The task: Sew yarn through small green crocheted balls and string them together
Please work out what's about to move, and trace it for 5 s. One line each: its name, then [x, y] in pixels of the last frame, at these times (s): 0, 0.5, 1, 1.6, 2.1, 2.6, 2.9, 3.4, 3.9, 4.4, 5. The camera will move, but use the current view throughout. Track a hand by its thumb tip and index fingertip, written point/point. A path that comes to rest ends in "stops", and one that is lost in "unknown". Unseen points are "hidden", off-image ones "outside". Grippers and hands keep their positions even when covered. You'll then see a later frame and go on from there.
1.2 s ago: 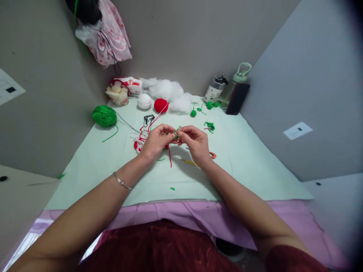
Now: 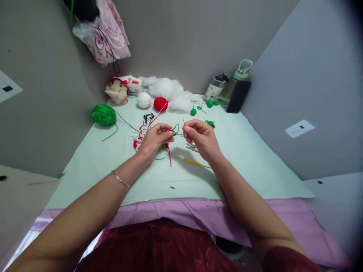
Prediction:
red and green crocheted piece: [172, 134] [173, 132] [173, 131] [174, 132] [175, 135] [178, 136] [178, 136] [180, 137] [179, 136] [177, 139] [176, 141]
sewing needle: [184, 122] [178, 132] [177, 134] [178, 134] [179, 136] [182, 137] [182, 136] [182, 136] hidden hidden [179, 134]
left hand: [176, 132]/[171, 129] [177, 132]/[172, 128] [174, 130]/[171, 128] [175, 130]/[171, 129] [177, 132]/[172, 132] [179, 134]/[177, 134] [179, 134]/[177, 133] [180, 136]/[178, 135] [179, 134]/[175, 133] [181, 140]/[175, 138] [179, 141]/[173, 139]
right hand: [184, 126]/[185, 130] [184, 132]/[179, 134] [185, 133]/[181, 136] [185, 132]/[181, 137] [184, 134]/[180, 138] [185, 137]/[182, 137] [186, 136]/[181, 135] [183, 137]/[183, 139] [183, 136]/[178, 134] [178, 139]/[177, 144] [183, 128]/[183, 131]

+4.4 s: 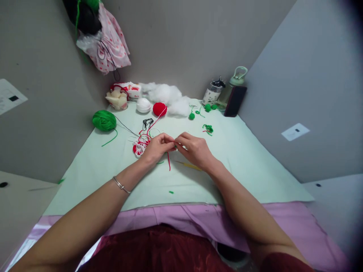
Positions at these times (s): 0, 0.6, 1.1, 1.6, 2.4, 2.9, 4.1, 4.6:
red and green crocheted piece: [176, 143] [174, 145] [176, 145] [176, 147] [175, 143] [175, 140] [171, 137] [171, 136]
orange thread snips: [199, 154] [199, 154] [199, 154] [199, 154] hidden hidden [184, 138] [187, 136]
sewing needle: hidden [177, 138] [188, 126] [195, 124] hidden hidden hidden hidden
short black yarn piece: hidden [179, 141] [184, 140] [175, 156] [169, 146] [167, 141] [164, 136] [163, 135]
left hand: [179, 144]/[174, 142] [177, 145]/[171, 143] [178, 146]/[178, 143] [178, 148]/[179, 145] [176, 140]/[175, 141] [173, 137]/[172, 138] [171, 134]/[168, 135] [169, 132]/[167, 135]
right hand: [177, 143]/[176, 148] [181, 132]/[181, 135] [189, 126]/[190, 129] [194, 123]/[195, 127] [175, 145]/[178, 150] [179, 142]/[181, 149] [187, 141]/[184, 142] [189, 139]/[188, 138]

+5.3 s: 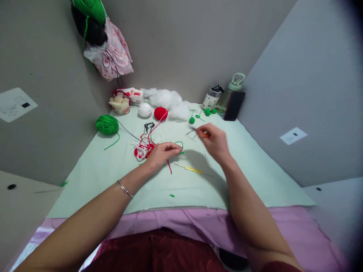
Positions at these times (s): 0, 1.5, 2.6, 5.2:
orange thread snips: [200, 131] [189, 151] stops
sewing needle: hidden [191, 138] [176, 140] hidden
short black yarn piece: [191, 133] [248, 144] stops
long black yarn strand: [129, 132] [130, 132] [168, 137] [188, 140]
left hand: [182, 151]/[182, 150] [127, 125]/[127, 123] [170, 139]/[171, 140] [123, 96]/[118, 93]
right hand: [201, 133]/[198, 133] [198, 138]/[193, 139] [181, 146]/[180, 149] [196, 135]/[193, 138]

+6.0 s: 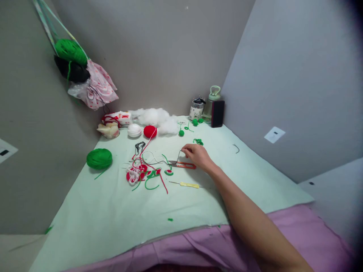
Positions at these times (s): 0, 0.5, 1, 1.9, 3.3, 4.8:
long black yarn strand: [179, 155] [177, 155] [165, 160] [168, 159] [162, 154] [169, 156]
right hand: [184, 150]/[181, 153] [180, 151]/[178, 155] [170, 160]/[168, 165] [169, 161]/[164, 161] unknown

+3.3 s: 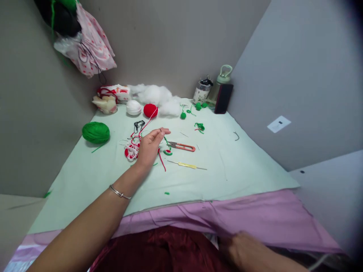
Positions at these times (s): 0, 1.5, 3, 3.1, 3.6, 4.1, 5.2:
long black yarn strand: [163, 132] [170, 134] stops
left hand: [164, 132]/[169, 133] [171, 142]/[175, 131] [171, 144]/[176, 133] [170, 144]/[176, 133] [169, 145]/[177, 135] [169, 145]/[177, 138] [170, 142]/[176, 141]

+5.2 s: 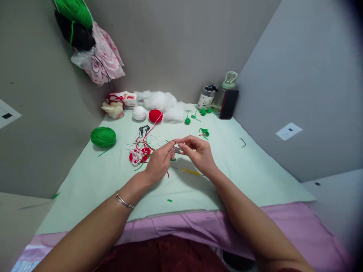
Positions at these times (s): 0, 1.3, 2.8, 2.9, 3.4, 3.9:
left hand: [174, 148]/[180, 147] [173, 150]/[182, 141] [175, 146]/[181, 143] [176, 146]/[181, 140] stops

